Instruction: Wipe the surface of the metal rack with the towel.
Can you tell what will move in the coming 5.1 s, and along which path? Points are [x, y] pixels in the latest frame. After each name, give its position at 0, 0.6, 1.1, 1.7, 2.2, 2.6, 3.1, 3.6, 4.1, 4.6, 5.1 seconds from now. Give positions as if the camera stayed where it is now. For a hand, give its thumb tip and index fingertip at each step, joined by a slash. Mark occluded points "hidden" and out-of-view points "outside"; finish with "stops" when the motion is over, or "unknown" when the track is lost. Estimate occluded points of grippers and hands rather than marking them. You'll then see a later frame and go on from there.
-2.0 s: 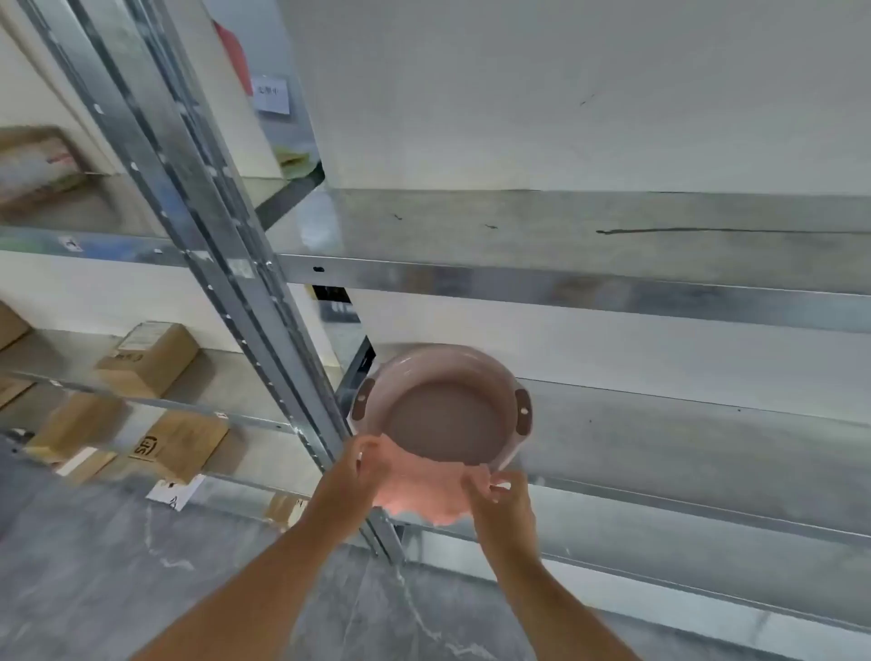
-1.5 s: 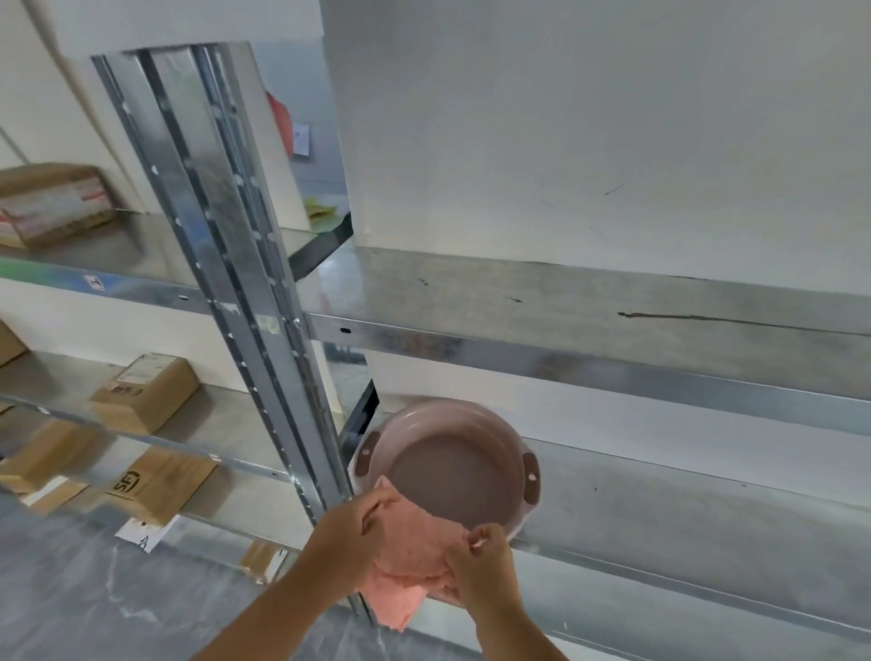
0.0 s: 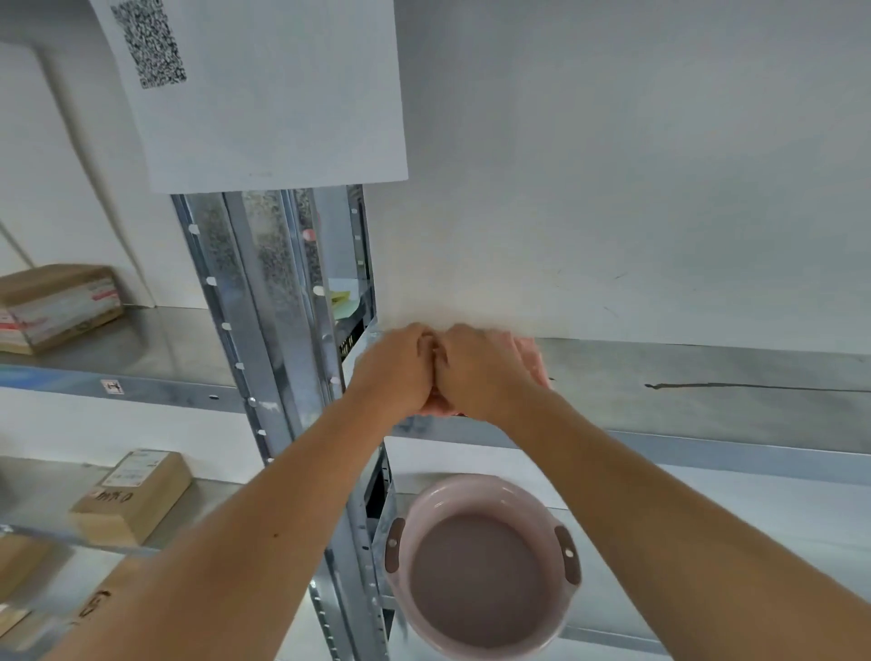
pink towel: [483, 372] [499, 372] [529, 385] [576, 405] [629, 408] [676, 403] [734, 396] [786, 401] [836, 423] outside hidden
left hand: [427, 340]/[437, 343] [417, 363]/[440, 338] [440, 371]/[444, 356] [442, 380]/[440, 365] [486, 374]/[504, 377] [605, 376]/[612, 362] [631, 375]/[636, 354] [630, 381]/[642, 370] [646, 378]/[646, 373] [795, 403]/[759, 369] outside/[864, 377]
right hand: [443, 359]/[444, 365] [460, 362]/[455, 341] [500, 383]/[488, 348] [537, 387]/[537, 355] [587, 388]/[582, 361] unknown

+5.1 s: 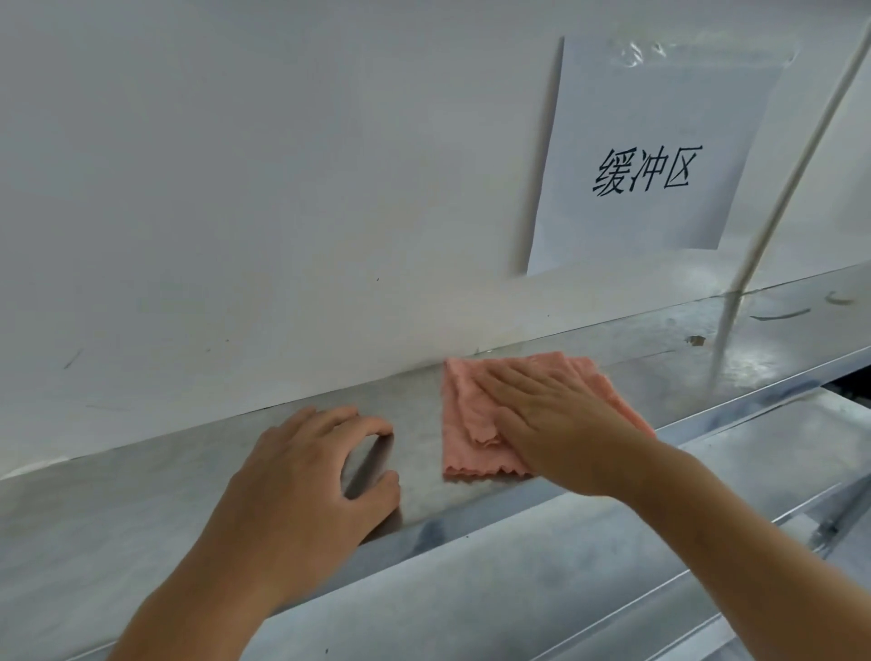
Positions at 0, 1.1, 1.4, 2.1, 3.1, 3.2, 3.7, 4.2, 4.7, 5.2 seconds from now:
pink towel: hidden [598, 391] [615, 411] [648, 383] [752, 353] [724, 341] [771, 344] [845, 349] [851, 330] [851, 310]
left hand: [395, 467]/[390, 416] [506, 428]/[491, 401] [523, 427]/[502, 408] [567, 407]/[553, 395] [670, 367]/[647, 354] [674, 364]/[649, 354] [724, 356]/[674, 354] [771, 345]/[717, 345] [805, 320]/[761, 321] [838, 317]/[796, 314]

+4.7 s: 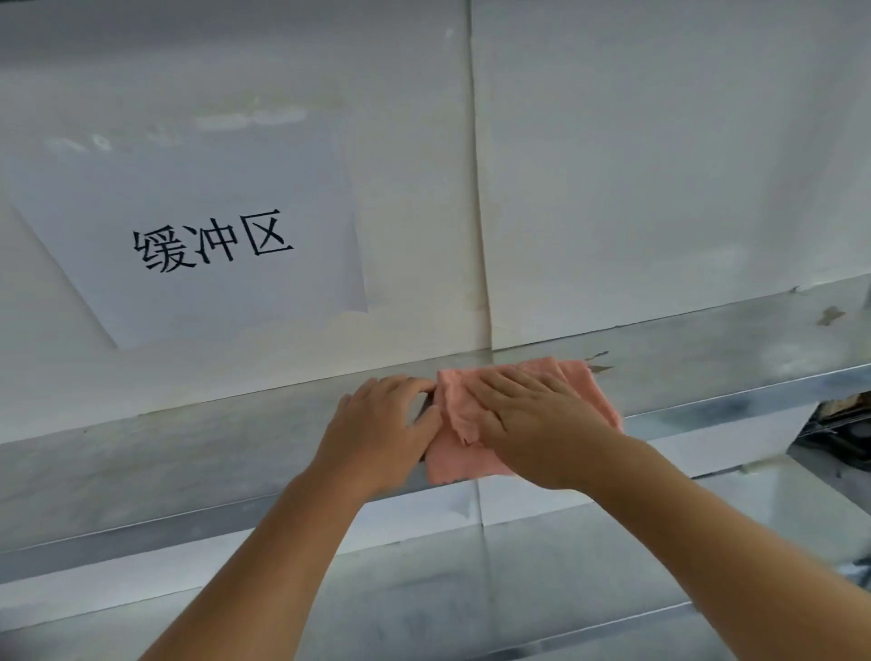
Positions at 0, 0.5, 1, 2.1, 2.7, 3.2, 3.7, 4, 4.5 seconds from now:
pink towel: [517, 416] [580, 383] [637, 386] [810, 335] outside outside outside [862, 337] [724, 359]
left hand: [440, 402]/[439, 394] [500, 398]/[491, 387] [530, 399]/[525, 382] [751, 344]/[715, 324] [799, 340]/[781, 322] [801, 343]/[780, 321] [784, 353]/[763, 331] [726, 369]/[708, 344] [560, 399]/[554, 378]
right hand: [480, 404]/[466, 377] [552, 384]/[523, 351] [610, 404]/[578, 363] [803, 333]/[733, 313] outside/[830, 296] outside outside/[845, 282] [842, 326]/[795, 298] [669, 356]/[656, 322]

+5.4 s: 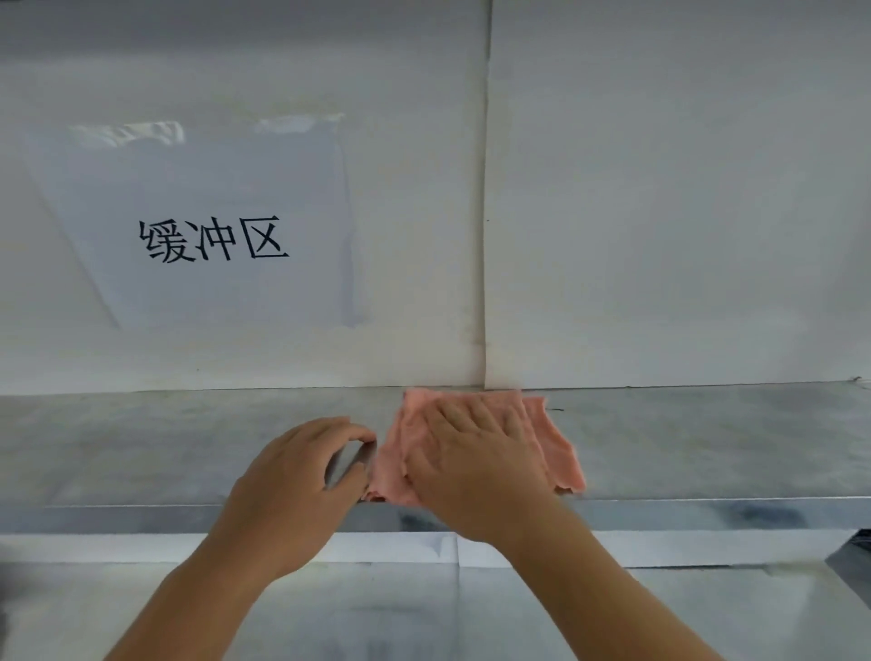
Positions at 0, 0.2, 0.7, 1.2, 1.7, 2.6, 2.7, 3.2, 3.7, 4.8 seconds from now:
pink towel: [474, 446] [526, 446] [487, 454] [392, 450] [319, 451] [65, 465] [114, 459] [68, 451] [22, 447] outside
left hand: [361, 458]/[375, 437] [361, 459]/[376, 442] [351, 464]/[368, 450] [205, 466]/[226, 454] [144, 469]/[174, 447] outside outside outside outside outside
right hand: [418, 443]/[429, 398] [473, 452]/[477, 407] [451, 467]/[445, 422] [335, 448]/[361, 413] [260, 452]/[306, 407] [5, 460]/[70, 421] [52, 456]/[133, 413] [16, 443]/[91, 400] outside/[39, 398] outside

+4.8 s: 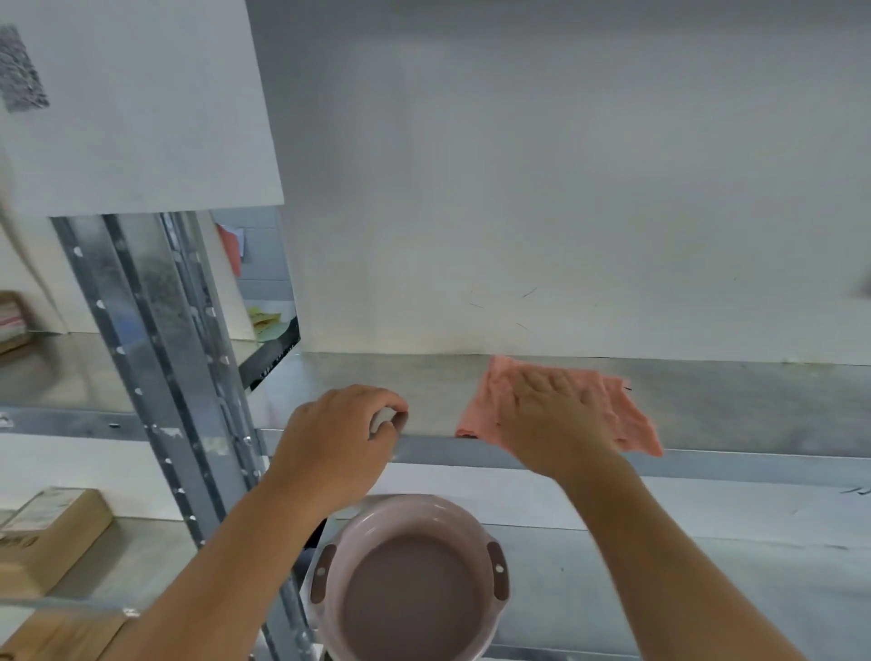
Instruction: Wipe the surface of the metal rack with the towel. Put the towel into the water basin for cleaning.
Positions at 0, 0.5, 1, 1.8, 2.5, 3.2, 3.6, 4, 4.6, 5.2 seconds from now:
pink towel: [558, 406] [471, 400] [489, 400] [677, 408] [766, 433] [774, 433] [780, 422] [731, 430] [469, 631] [421, 588]
left hand: [387, 414]/[408, 410] [332, 410]/[338, 395] [328, 424]/[352, 390] [486, 399]/[502, 400] [622, 394]/[633, 394] [785, 414]/[764, 375] [733, 410]/[762, 351] [677, 410]/[733, 326] [424, 642]/[422, 534] [380, 591]/[388, 524]
right hand: [506, 395]/[511, 367] [426, 391]/[432, 361] [448, 385]/[449, 363] [638, 389]/[617, 365] [738, 412]/[705, 384] [833, 407]/[806, 386] [814, 414]/[798, 378] [762, 444]/[735, 378] [513, 623]/[483, 543] [441, 568]/[432, 547]

